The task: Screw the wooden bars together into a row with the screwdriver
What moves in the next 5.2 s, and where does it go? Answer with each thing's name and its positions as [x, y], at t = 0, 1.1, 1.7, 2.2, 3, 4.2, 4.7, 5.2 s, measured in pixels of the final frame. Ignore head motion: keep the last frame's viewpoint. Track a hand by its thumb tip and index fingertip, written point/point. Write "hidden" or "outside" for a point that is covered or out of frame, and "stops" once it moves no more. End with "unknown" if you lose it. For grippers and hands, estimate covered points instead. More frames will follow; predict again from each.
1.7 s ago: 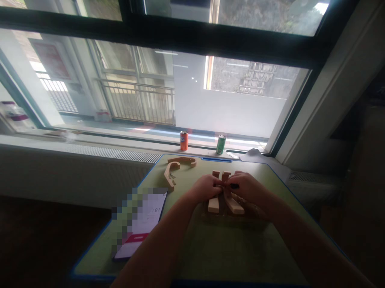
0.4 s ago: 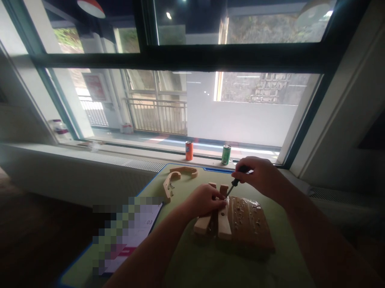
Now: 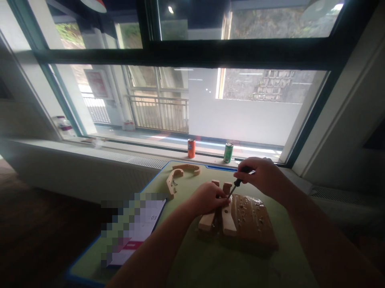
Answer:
black-handled screwdriver: [238, 182] [243, 186] [245, 189] [245, 190] [241, 183] [240, 189] stops
left hand: [230, 201]/[227, 202] [229, 200]/[229, 199] [233, 201]/[232, 202] [233, 201]/[231, 201] [232, 201]/[231, 200] [225, 208]/[229, 203] stops
right hand: [237, 175]/[238, 173] [253, 175]/[250, 176] [249, 177]/[260, 187] [250, 175]/[263, 192] [244, 174]/[240, 168] [244, 176]/[253, 188] [243, 175]/[250, 183] [250, 177]/[254, 183]

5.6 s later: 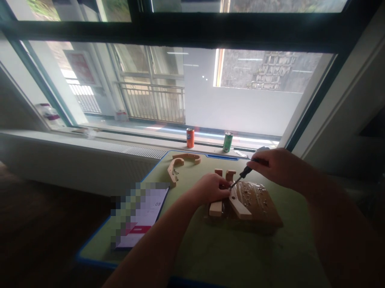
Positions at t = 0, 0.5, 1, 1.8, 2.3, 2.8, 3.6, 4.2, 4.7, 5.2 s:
right hand: [249, 164]/[255, 170] [249, 167]/[251, 168] [247, 160]/[253, 170] [245, 166]/[242, 158] [248, 168]/[247, 168] [244, 166]/[238, 161] [244, 162]/[249, 166] [244, 160]/[243, 161] [244, 164]/[243, 164] [249, 165]/[245, 167]

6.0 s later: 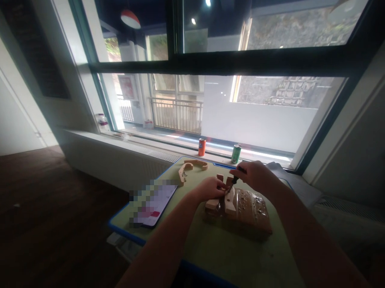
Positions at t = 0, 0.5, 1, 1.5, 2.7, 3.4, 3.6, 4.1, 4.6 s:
black-handled screwdriver: [235, 180] [237, 180] [238, 181] [235, 181] [263, 189] [265, 192] [264, 192] [264, 192] [260, 184]
left hand: [228, 193]/[230, 191] [228, 193]/[230, 189] [228, 192]/[230, 189] [228, 193]/[230, 189] [227, 186]/[227, 187] [229, 193]/[235, 191] [230, 197]/[235, 197] [232, 197]/[233, 199] [231, 202]/[236, 200]
right hand: [233, 172]/[239, 176] [237, 169]/[249, 178] [241, 168]/[251, 178] [235, 169]/[246, 178] [278, 181]/[273, 186] [280, 185]/[273, 188] [278, 184]/[271, 188] [278, 184]/[272, 188] [273, 170]/[267, 177]

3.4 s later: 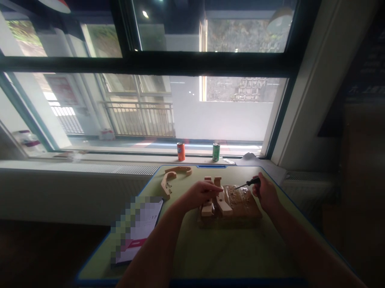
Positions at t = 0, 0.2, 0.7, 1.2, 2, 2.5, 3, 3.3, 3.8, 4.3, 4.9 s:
black-handled screwdriver: [250, 182] [249, 183] [249, 183] [245, 178] [226, 178] [224, 180] [226, 178] [223, 178] [225, 178] stops
left hand: [220, 194]/[225, 190] [222, 197]/[226, 196] [224, 196]/[225, 198] [224, 202]/[227, 198] [226, 201]/[221, 200] [226, 201]/[223, 201] stops
right hand: [260, 173]/[255, 178] [259, 173]/[254, 178] [259, 173]/[254, 178] [254, 163]/[250, 170] [223, 169]/[228, 172] [220, 172]/[228, 174] [228, 168]/[221, 167] [222, 168]/[217, 165] [223, 166]/[218, 165] [222, 165]/[221, 166] [226, 168]/[225, 168]

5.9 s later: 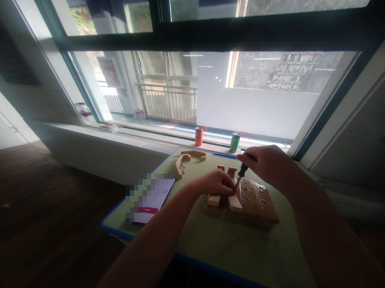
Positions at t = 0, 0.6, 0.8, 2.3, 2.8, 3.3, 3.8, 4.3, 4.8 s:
black-handled screwdriver: [242, 172] [241, 171] [238, 171] [237, 172] [238, 172] [237, 173] [235, 170] stops
right hand: [238, 157]/[243, 161] [244, 158]/[244, 162] [244, 160]/[233, 153] [236, 159]/[242, 161] [240, 158]/[243, 159] [233, 161]/[234, 159] [234, 158]/[235, 158] [235, 155]/[226, 153] [233, 156]/[231, 155]

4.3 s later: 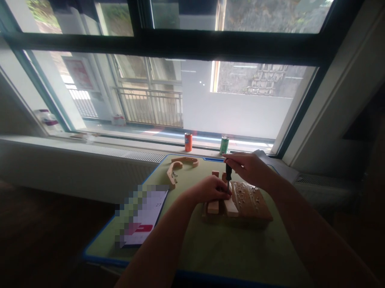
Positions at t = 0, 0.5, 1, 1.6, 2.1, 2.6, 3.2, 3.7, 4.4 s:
right hand: [230, 161]/[222, 160] [229, 162]/[226, 161] [225, 165]/[227, 165] [225, 166]/[228, 165] [228, 164]/[236, 168] [226, 164]/[232, 167] [230, 164]/[224, 159] [231, 164]/[223, 161] [226, 169]/[231, 173]

